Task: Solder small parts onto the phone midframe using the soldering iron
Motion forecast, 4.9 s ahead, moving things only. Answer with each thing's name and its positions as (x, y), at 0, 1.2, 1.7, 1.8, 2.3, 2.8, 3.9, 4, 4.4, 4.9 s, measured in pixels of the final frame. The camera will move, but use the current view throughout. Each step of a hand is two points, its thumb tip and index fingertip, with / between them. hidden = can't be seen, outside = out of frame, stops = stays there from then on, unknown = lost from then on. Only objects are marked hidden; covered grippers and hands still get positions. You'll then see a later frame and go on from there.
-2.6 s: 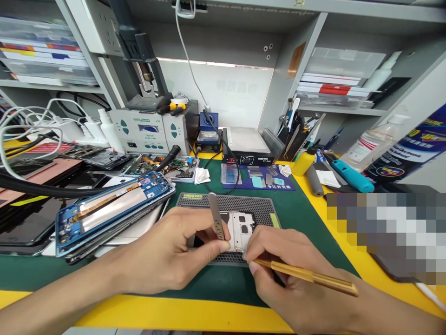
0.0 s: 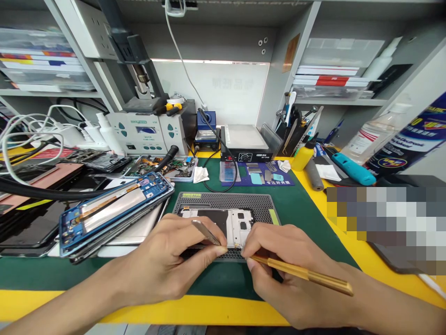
silver metal tweezers: (208, 234) (205, 241) (175, 273) stops
gold-handled precision knife: (298, 272) (299, 275) (297, 276) (298, 275) (298, 276) (299, 277) (292, 256) (295, 263) (292, 256) (292, 260)
left hand: (216, 250)/(222, 258) (220, 259)/(226, 256) (218, 267)/(229, 264) (216, 264)/(229, 266) (217, 263)/(232, 262) (217, 261)/(230, 260) (218, 260)/(231, 258) (217, 261)/(232, 259) (217, 262)/(231, 261) (215, 262)/(228, 262)
right hand: (259, 265)/(262, 271) (261, 266)/(260, 272) (259, 266)/(258, 275) (260, 266)/(259, 275) (260, 269)/(263, 274) (261, 265)/(261, 274) (256, 256)/(259, 266) (254, 258)/(259, 268) (256, 255)/(258, 265) (255, 259)/(259, 267)

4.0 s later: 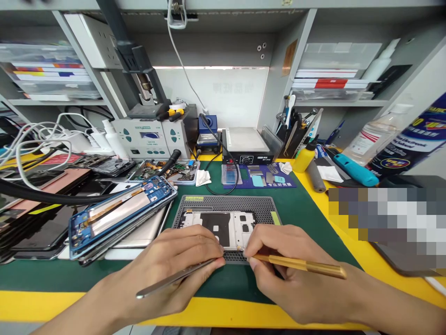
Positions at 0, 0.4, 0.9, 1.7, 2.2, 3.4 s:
silver metal tweezers: (180, 275) (179, 275) (178, 274) (163, 225) (161, 203) (180, 200)
gold-handled precision knife: (296, 264) (294, 257) (294, 262) (292, 228) (267, 250) (296, 238)
silver and black phone midframe: (218, 229) (218, 229) (218, 229) (224, 235) (216, 229) (228, 227)
left hand: (220, 263)/(235, 261) (220, 263)/(233, 263) (218, 264)/(230, 264) (205, 230)/(210, 233) (200, 218)/(203, 202) (216, 208)/(225, 215)
right hand: (257, 260)/(261, 270) (258, 257)/(260, 267) (257, 261)/(262, 269) (254, 243)/(243, 208) (240, 249)/(234, 225) (257, 226)/(255, 227)

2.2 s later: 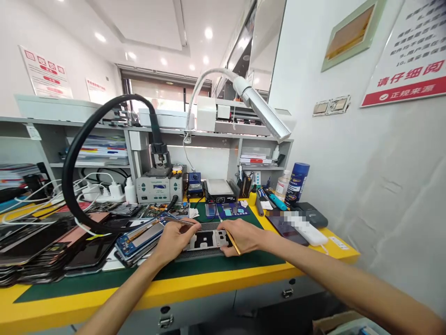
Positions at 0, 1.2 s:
silver metal tweezers: (179, 221) (193, 216)
gold-handled precision knife: (233, 242) (242, 228)
silver and black phone midframe: (206, 239) (213, 232)
left hand: (200, 226)/(200, 221) (208, 218)/(213, 220)
right hand: (220, 244)/(216, 233) (226, 226)/(226, 228)

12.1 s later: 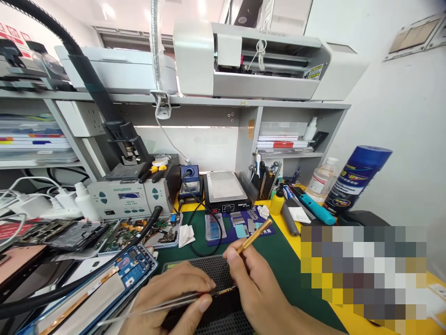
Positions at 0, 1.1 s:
right hand: (230, 247)/(225, 265) (234, 255)/(230, 273)

